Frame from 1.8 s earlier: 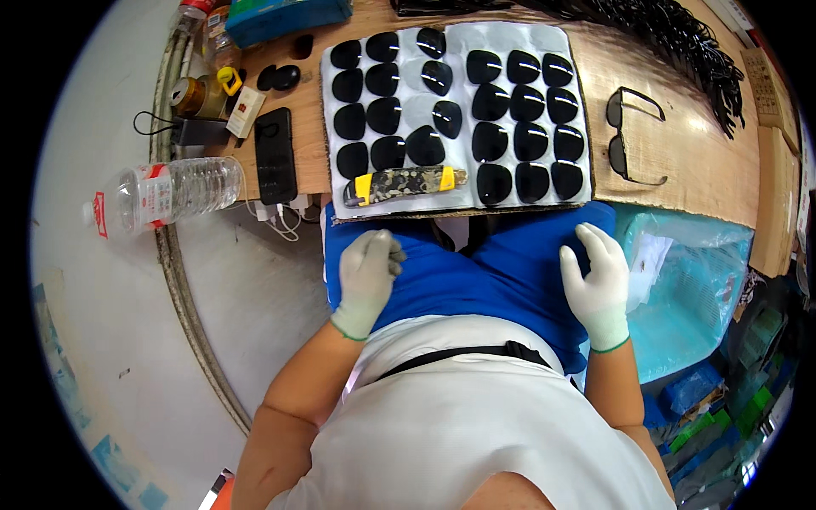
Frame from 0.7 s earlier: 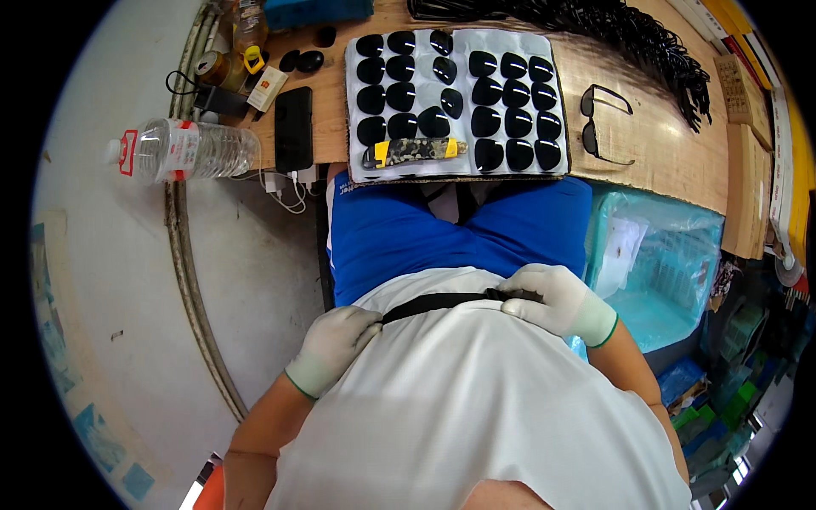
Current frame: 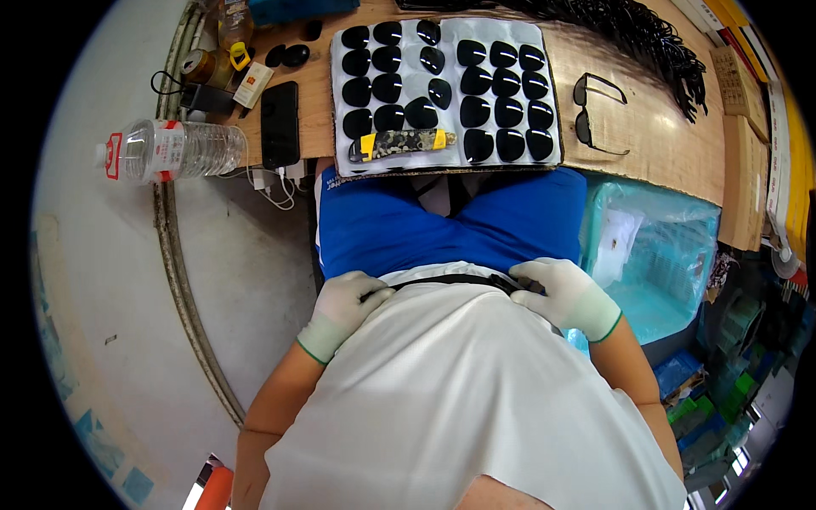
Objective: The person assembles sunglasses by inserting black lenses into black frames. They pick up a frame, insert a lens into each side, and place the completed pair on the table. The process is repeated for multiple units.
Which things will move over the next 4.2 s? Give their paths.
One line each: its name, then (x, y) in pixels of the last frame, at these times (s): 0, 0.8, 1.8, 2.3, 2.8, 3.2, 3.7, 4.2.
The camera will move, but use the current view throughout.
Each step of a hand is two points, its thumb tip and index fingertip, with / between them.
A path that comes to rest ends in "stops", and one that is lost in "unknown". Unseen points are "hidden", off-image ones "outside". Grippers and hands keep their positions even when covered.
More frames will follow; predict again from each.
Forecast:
left hand: (390, 291)/(385, 290) (380, 269)/(386, 273) outside unknown
right hand: (518, 296)/(514, 274) (516, 276)/(517, 276) (714, 247)/(725, 164) (751, 353)/(789, 280) (765, 394)/(798, 348) (734, 413)/(755, 379) (711, 402)/(722, 368) (636, 196)/(628, 173)

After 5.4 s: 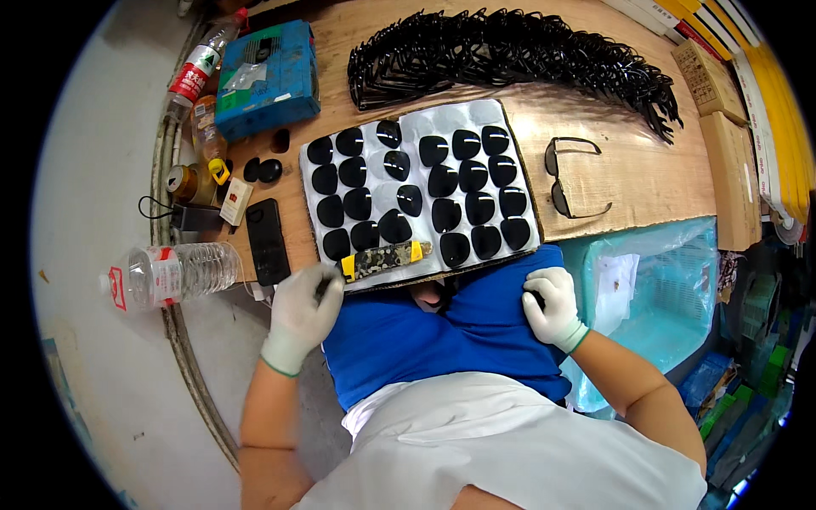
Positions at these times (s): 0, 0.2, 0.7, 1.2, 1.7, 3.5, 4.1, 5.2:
black sunglasses frame: hidden hidden hidden hidden hidden (409, 289) (380, 281) (457, 294)
black sunglass lens: (515, 232) (515, 232) (515, 232) (515, 232) (515, 232) (515, 235) (501, 268) (464, 307)
left hand: (338, 287)/(334, 278) (354, 254)/(348, 246) (402, 223)/(377, 212) (327, 175)/(318, 169) (352, 56)/(341, 72) (423, 337)/(428, 297) (355, 289)/(380, 241) (452, 338)/(465, 315)
right hand: (529, 295)/(530, 288) (533, 295)/(532, 288) (531, 282)/(532, 282) (533, 280)/(534, 283) (533, 282)/(535, 284) (518, 245)/(529, 231) (512, 283)/(515, 246) (486, 302)/(474, 309)

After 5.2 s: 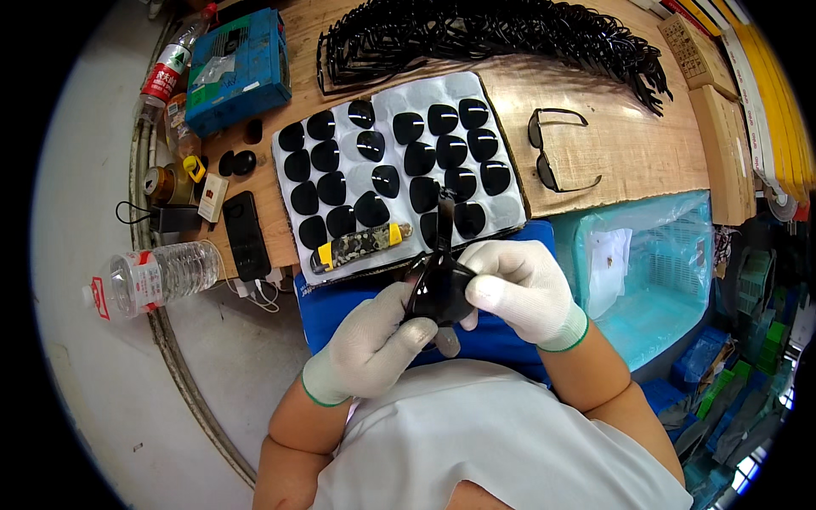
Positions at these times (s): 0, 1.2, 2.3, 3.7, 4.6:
black sunglasses frame: (436, 278) (438, 281) (521, 224) (543, 248) (466, 258)
black sunglass lens: (445, 292) (438, 294) (517, 242) hidden hidden
black sunglass lens: (362, 113) (362, 113) (362, 113) (353, 106) (473, 271)
left hand: (432, 327)/(447, 300) (429, 321)/(421, 270) (344, 105)/(332, 93) (362, 108)/(345, 98) (465, 273)/(470, 263)
right hand: (468, 286)/(456, 294) (449, 315)/(441, 303) (522, 267)/(510, 184) (528, 281)/(512, 250) (495, 291)/(465, 295)

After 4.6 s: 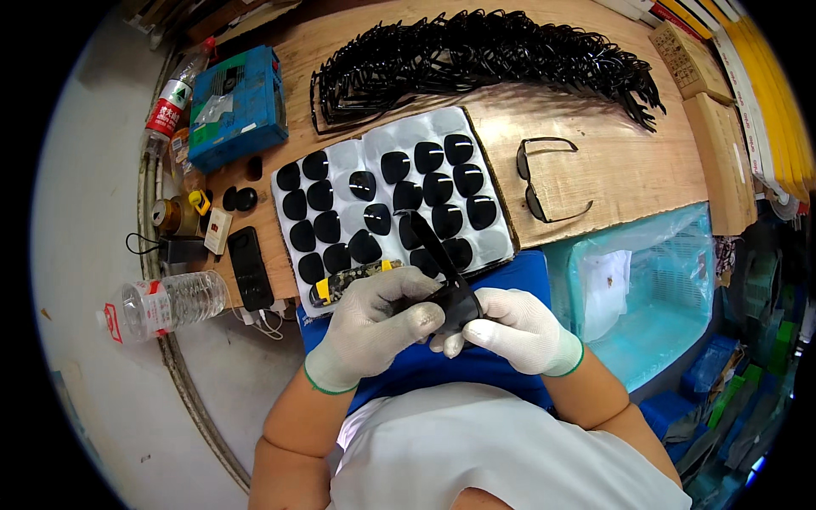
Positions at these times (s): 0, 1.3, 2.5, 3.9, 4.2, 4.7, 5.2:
black sunglasses frame: (451, 293) (413, 313) (527, 180) stops
black sunglasses frame: hidden hidden (297, 89) (440, 273) (430, 273) (448, 305) (498, 236)
black sunglass lens: (454, 309) (403, 307) (521, 159) stops
black sunglass lens: (458, 254) (458, 254) (451, 251) (443, 295) (431, 286) (448, 291) (483, 258)
left hand: (439, 314)/(448, 303) (414, 329)/(408, 308) (280, 79)/(290, 82) (430, 313)/(422, 309) (426, 319)/(416, 269) (415, 309)/(425, 277) (330, 170)/(311, 161)
right hand: (473, 328)/(446, 331) (461, 354)/(434, 321) (454, 263)/(465, 251) (460, 308)/(456, 320) (445, 307)/(435, 301) (446, 310)/(449, 280) (487, 280)/(476, 191)

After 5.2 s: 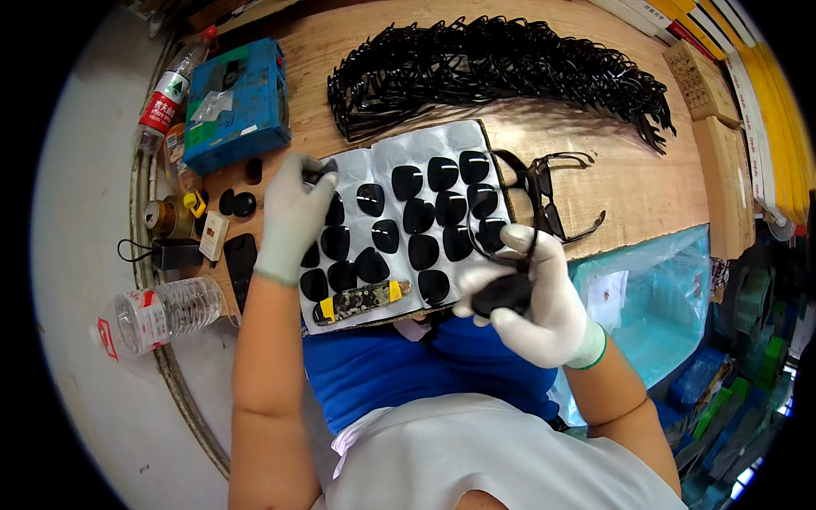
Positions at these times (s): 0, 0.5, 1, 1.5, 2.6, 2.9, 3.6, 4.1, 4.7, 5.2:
black sunglasses frame: (510, 261) (462, 282) (459, 283) (466, 282) (536, 202) stops
black sunglasses frame: hidden hidden hidden hidden (311, 105) (307, 130) (444, 288) (447, 291) (439, 292) (428, 325)
black sunglass lens: (502, 295) hidden hidden hidden hidden (544, 225) stops
black sunglass lens: (321, 170) (445, 291) (463, 307) (461, 301) (534, 181) stops
black sunglass lens: (433, 287) (433, 287) (433, 287) (433, 287) (433, 287) (432, 284) (447, 307) (445, 310) (443, 308) (441, 328)
left hand: (337, 182)/(316, 170) (420, 296)/(431, 278) (441, 315)/(444, 307) (455, 332)/(456, 306) (316, 92)/(312, 94) (321, 150)/(327, 144) (435, 334)/(436, 317) (423, 326)/(432, 329) (437, 333)/(433, 281) (376, 245)/(364, 218)
right hand: (504, 315)/(501, 227) (469, 323)/(455, 327) (481, 331)/(461, 335) (480, 328)/(471, 336) (512, 222)/(529, 191) (438, 305)/(443, 280) (471, 303)/(458, 304) (472, 316)/(464, 331) (462, 323)/(450, 319) (453, 346)/(453, 322)

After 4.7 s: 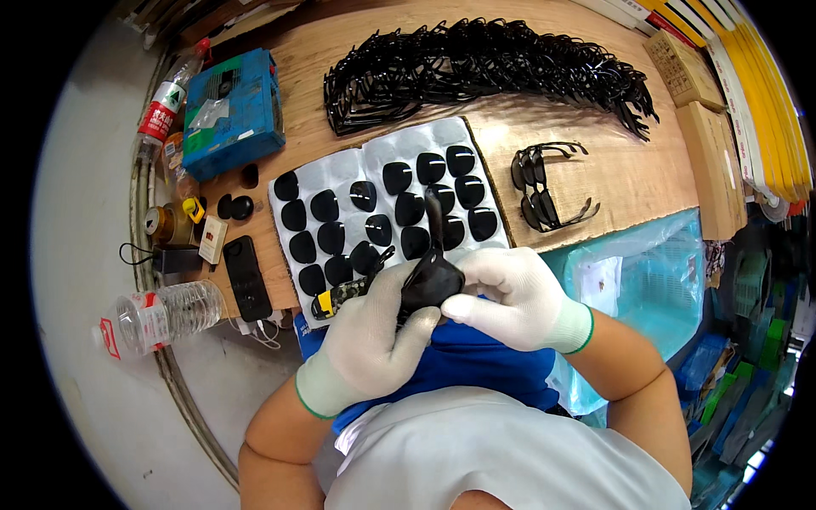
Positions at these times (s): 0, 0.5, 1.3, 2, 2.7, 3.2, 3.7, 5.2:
black sunglasses frame: (430, 272) (424, 306) (469, 247) (426, 265) (437, 281) (535, 182) hidden (517, 196)
black sunglasses frame: hidden hidden hidden hidden hidden hidden (321, 111) (421, 249)
black sunglass lens: (433, 284) (434, 306) (474, 279) hidden hidden hidden hidden (528, 216)
black sunglass lens: (286, 186) (286, 186) (265, 186) (421, 280) (433, 296) (527, 168) hidden (516, 174)
black sunglass lens: (414, 242) (414, 242) (414, 242) (414, 242) (414, 242) (414, 242) (414, 242) (421, 263)
left hand: (429, 311)/(423, 261) (370, 234)/(358, 212) (267, 180)/(262, 176) (403, 287)/(410, 274) (431, 319)/(431, 305) (346, 155)/(346, 146) (326, 103)/(326, 110) (403, 276)/(408, 277)
right hand: (453, 300)/(442, 298) (446, 325)/(444, 300) (475, 284)/(463, 240) (450, 292)/(429, 305) (449, 319)/(453, 320) (534, 190)/(548, 168) (486, 188)/(494, 151) (444, 260)/(448, 282)

